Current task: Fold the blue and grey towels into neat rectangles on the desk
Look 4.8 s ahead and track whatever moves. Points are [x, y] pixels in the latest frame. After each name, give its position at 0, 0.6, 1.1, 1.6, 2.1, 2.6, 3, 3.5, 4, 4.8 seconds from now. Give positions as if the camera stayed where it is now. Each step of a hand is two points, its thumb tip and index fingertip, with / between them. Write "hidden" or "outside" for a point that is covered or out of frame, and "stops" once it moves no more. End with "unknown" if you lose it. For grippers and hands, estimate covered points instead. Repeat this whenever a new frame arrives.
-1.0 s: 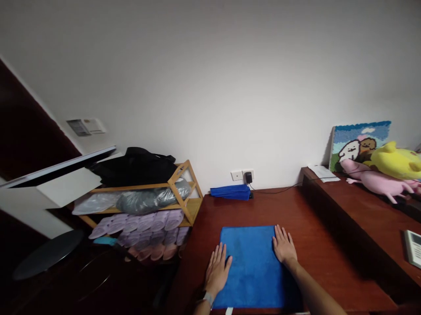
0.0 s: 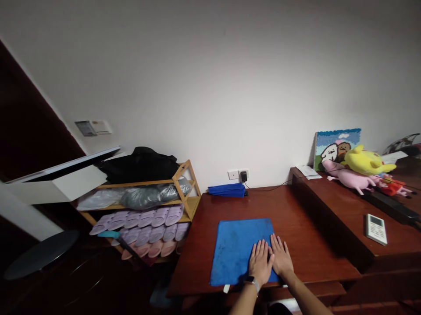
left hand: [271, 256]/[269, 241] [227, 262]/[221, 249] [228, 255]/[222, 245] [268, 266]/[265, 250] [225, 269]/[219, 255] [224, 272]/[220, 255] [254, 252]/[250, 236] [231, 249]/[225, 238] [225, 251]/[220, 239] [264, 229]/[262, 221]
right hand: [269, 250]/[269, 238] [269, 249]/[271, 238] [272, 265]/[273, 250] [273, 266]/[272, 252] [273, 266]/[274, 251] [269, 246]/[271, 235] [269, 246]/[271, 234] [269, 246]/[271, 235] [265, 230]/[267, 221] [265, 229]/[265, 220]

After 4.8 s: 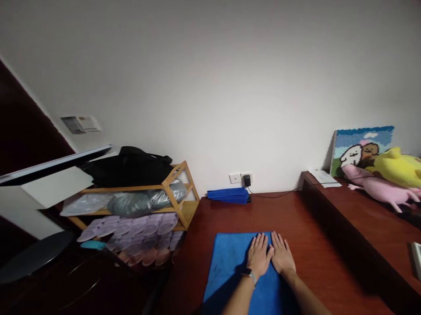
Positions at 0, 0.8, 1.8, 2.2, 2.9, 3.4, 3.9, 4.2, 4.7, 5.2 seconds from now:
left hand: [271, 249]/[268, 236] [221, 244]/[217, 234] [201, 274]/[200, 261] [283, 306]/[279, 279] [221, 312]/[215, 287] [260, 304]/[255, 278] [234, 302]/[228, 278] [218, 309]/[213, 284] [283, 280]/[279, 259] [223, 271]/[216, 254]
right hand: [271, 247]/[272, 235] [270, 246]/[272, 234] [279, 299]/[282, 276] [282, 302]/[280, 279] [282, 308]/[284, 285] [282, 308]/[282, 286] [282, 310]/[282, 287] [281, 284]/[283, 265] [279, 279]/[276, 260] [276, 274]/[279, 257]

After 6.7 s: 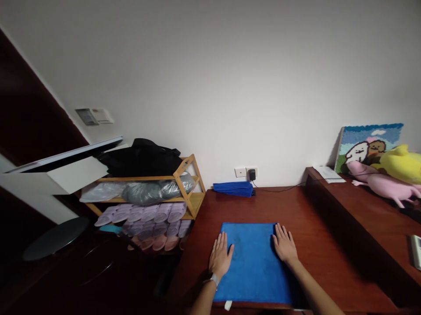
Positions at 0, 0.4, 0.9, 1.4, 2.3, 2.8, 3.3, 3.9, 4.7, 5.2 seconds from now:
small light blue square towel: [253, 258] [253, 258] [253, 258] [253, 258] [252, 259] [283, 231] [286, 223] [287, 204] stops
long royal blue towel: [234, 187] [234, 187] [234, 187] [234, 187] [234, 187] [234, 187] [234, 187] [234, 187] [229, 189] [230, 216]
left hand: [233, 246]/[227, 232] [235, 243]/[230, 230] [266, 238]/[262, 226] [209, 244]/[206, 234] [201, 247]/[199, 237] stops
right hand: [274, 236]/[276, 226] [273, 235]/[275, 224] [275, 236]/[275, 225] [274, 235]/[275, 224] [245, 261]/[250, 246] [280, 232]/[281, 221] [274, 240]/[276, 227] [278, 216]/[278, 208] [243, 192]/[241, 191] [245, 218]/[241, 214]

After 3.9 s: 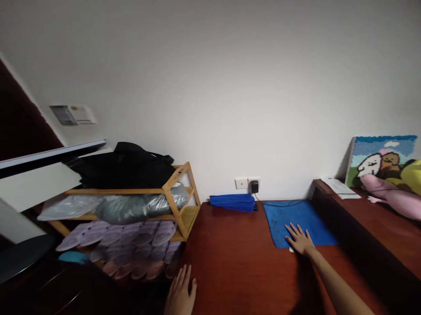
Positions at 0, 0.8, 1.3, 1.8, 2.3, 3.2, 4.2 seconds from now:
long royal blue towel: [234, 200] [230, 202] [236, 244] outside outside outside outside
left hand: [193, 280]/[191, 266] [191, 285]/[190, 269] [191, 283]/[191, 267] outside outside outside outside
right hand: [286, 237]/[286, 226] [245, 207]/[243, 205] [255, 249]/[249, 243] outside outside outside outside

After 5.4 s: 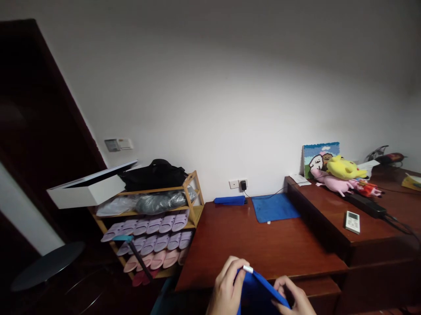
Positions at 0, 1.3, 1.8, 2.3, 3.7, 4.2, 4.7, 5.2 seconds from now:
long royal blue towel: [259, 297] [251, 297] [254, 237] [252, 239] [252, 256] [254, 248] stops
left hand: [243, 267]/[249, 268] [152, 268]/[151, 267] [185, 213]/[184, 216] [195, 262]/[195, 261] unknown

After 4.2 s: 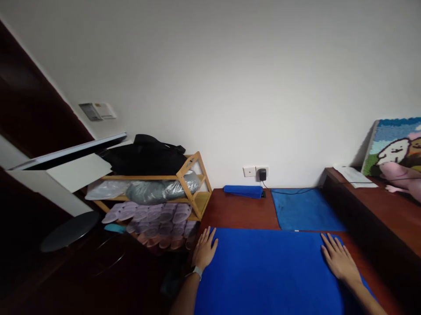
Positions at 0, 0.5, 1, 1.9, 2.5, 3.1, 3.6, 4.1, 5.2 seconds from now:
right hand: [323, 251]/[323, 237] [292, 239]/[294, 227] [271, 245]/[272, 232] [304, 241]/[308, 231] [309, 249]/[313, 236] [294, 241]/[297, 230] [285, 246]/[288, 233] [329, 246]/[333, 236] [332, 249]/[333, 237]

